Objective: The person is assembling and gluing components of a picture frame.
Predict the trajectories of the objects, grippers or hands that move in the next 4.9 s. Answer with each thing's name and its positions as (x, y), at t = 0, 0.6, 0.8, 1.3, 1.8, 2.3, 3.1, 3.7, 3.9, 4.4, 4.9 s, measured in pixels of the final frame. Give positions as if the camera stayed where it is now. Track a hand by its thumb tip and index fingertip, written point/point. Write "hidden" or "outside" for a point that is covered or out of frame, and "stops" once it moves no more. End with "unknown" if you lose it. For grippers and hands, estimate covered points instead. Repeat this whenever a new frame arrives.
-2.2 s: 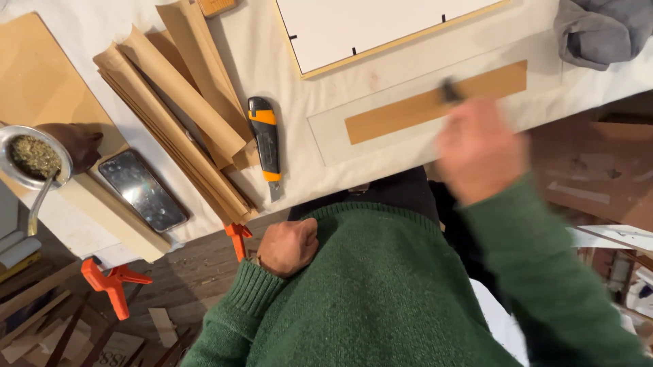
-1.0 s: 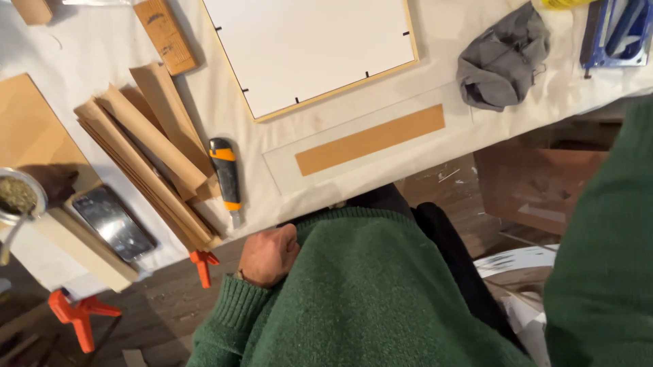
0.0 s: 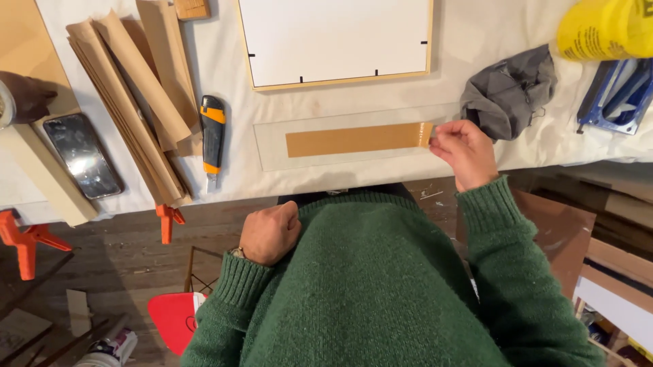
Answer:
brown paper tape strip: (357, 139) (347, 148) (358, 99) (340, 74) (345, 71) (344, 69) (345, 69) (345, 68) (345, 69) (346, 70) (337, 74)
left hand: (295, 220)/(287, 223) (314, 181)/(294, 153) (281, 157)/(276, 150) (246, 80)/(240, 84) (265, 100)/(237, 81) (328, 137)/(286, 91) (329, 139)/(289, 95) (317, 130)/(272, 89) (317, 132)/(273, 91) (328, 130)/(285, 87) (386, 139)/(361, 85)
right hand: (446, 129)/(443, 129) (395, 144)/(385, 138) (414, 80)/(411, 71) (414, 69)/(422, 71) (416, 70)/(424, 71) (423, 67)/(429, 71) (423, 64)/(428, 68) (423, 66)/(429, 70) (422, 65)/(428, 69) (421, 68)/(426, 70) (414, 73)/(421, 74)

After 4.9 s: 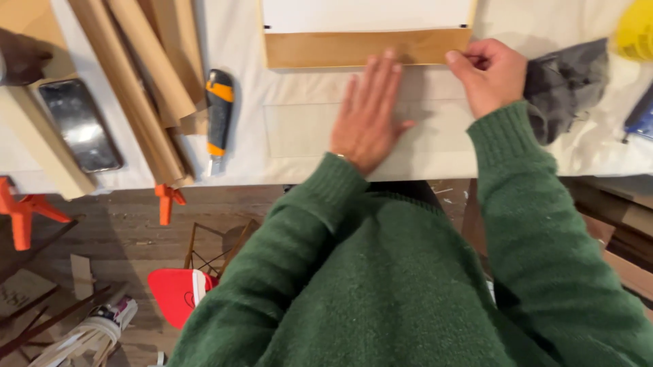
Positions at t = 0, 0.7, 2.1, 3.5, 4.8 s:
brown paper tape strip: (367, 49) (366, 49) (351, 45) stops
gray cloth rag: (564, 89) (564, 89) (522, 98) (507, 81) (397, 52)
left hand: (413, 125)/(394, 63) (402, 124)/(388, 65) (262, 107)/(208, 67) (227, 24)/(233, 33) (225, 8)/(223, 28)
right hand: (452, 55)/(460, 56) (456, 58)/(463, 61) (504, 98)/(518, 84) (296, 68)/(302, 68) (375, 48)/(393, 27)

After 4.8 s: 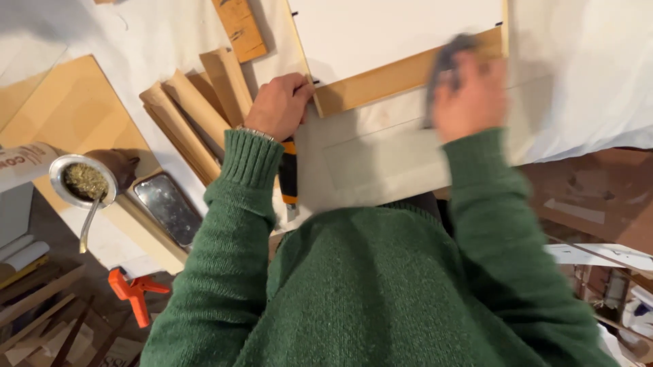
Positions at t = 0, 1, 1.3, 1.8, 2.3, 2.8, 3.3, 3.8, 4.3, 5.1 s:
brown paper tape strip: (408, 74) (408, 74) (408, 74) (408, 74) (408, 74) (408, 74) (483, 9) outside outside outside
wooden picture frame with white backing: (396, 29) (396, 29) (396, 29) (396, 29) (396, 29) outside outside outside (396, 6) (413, 2)
gray cloth rag: (449, 71) (432, 82) (345, 98) (363, 121) (583, 60) (565, 58) stops
left hand: (310, 86)/(306, 100) (308, 81)/(306, 94) (317, 84)/(316, 98) (320, 80)/(317, 98) (325, 5)/(328, 22) outside outside (376, 63)/(360, 73) (398, 92)/(402, 85) (246, 170)/(233, 184)
right hand: (443, 81)/(456, 59) (437, 85)/(438, 62) (348, 129)/(348, 94) (386, 117)/(372, 87) (609, 76)/(627, 37) (439, 72)/(436, 90) (486, 28)/(485, 40) outside outside (461, 26)/(462, 35)

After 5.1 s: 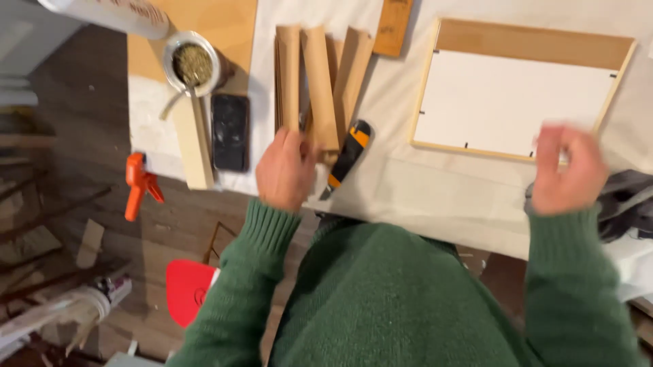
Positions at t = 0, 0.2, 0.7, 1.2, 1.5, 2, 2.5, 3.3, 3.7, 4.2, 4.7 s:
brown paper tape strip: hidden hidden hidden (281, 114) (286, 114) (286, 117) (282, 116) (354, 123) (428, 227) (490, 250) (575, 305)
stack of brown paper strips: (289, 87) (289, 87) (281, 113) (281, 117) (281, 122) (285, 125) (285, 123) (283, 116) (276, 112) stops
left hand: (321, 146)/(302, 151) (301, 168)/(281, 168) (285, 164)/(277, 167) (284, 156)/(278, 168) (308, 195)/(299, 161) (305, 200)/(295, 170) (299, 191)/(279, 167) (272, 177)/(252, 153) (369, 201)/(377, 190) (467, 221)/(454, 224) (567, 274)/(550, 265)
right hand: (549, 139)/(545, 145) (494, 193)/(490, 198) (423, 204)/(419, 204) (286, 207)/(291, 156) (314, 155)/(303, 152) (304, 164)/(300, 149) (312, 164)/(316, 179) (401, 197)/(404, 200) (499, 256)/(507, 257) (535, 274)/(531, 270) (569, 298)/(585, 262)

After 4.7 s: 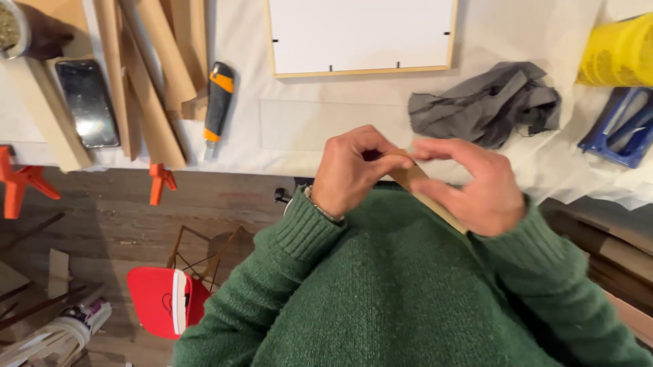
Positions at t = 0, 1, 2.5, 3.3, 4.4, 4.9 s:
gray cloth rag: (487, 106) (487, 106) (487, 106) (553, 69) (543, 81) (543, 81)
brown paper tape strip: (423, 191) (419, 150) (383, 170) (376, 139) (367, 139) (357, 138)
left hand: (408, 160)/(396, 158) (414, 137)/(400, 134) (337, 105)/(329, 99) (299, 127)/(289, 126) (314, 124)/(306, 123) (320, 127)/(317, 127)
right hand: (418, 185)/(421, 143) (430, 154)/(446, 150) (359, 125)/(343, 136) (487, 85)/(504, 59) unknown

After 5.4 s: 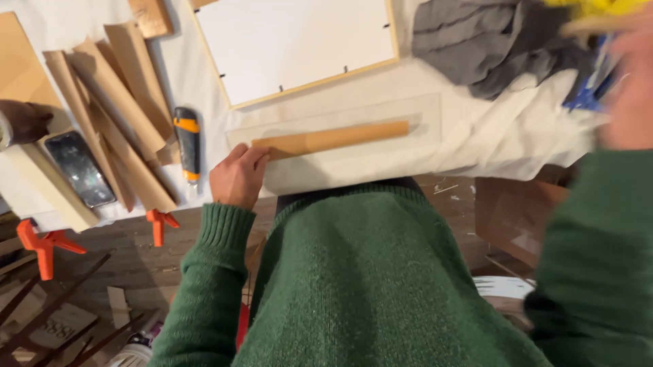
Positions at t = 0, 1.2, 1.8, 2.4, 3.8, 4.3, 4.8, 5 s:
black foam brush with wooden handle: (592, 24) (415, 127) (298, 137) (179, 143) (359, 138) (444, 99) (536, 14) outside
brown paper tape strip: (330, 140) (313, 138) (287, 131) stops
left hand: (266, 155)/(267, 151) (249, 164)/(249, 154) (222, 199)/(220, 197) (195, 230)/(182, 230) (205, 221)/(196, 218) (239, 202)/(228, 201) (288, 195)/(274, 199) (297, 196)/(283, 200)
right hand: (613, 46)/(621, 33) (421, 137)/(419, 134) (301, 164)/(298, 156) (192, 169)/(189, 159) (354, 159)/(353, 153) (458, 110)/(459, 112) outside (558, 18)/(555, 17)

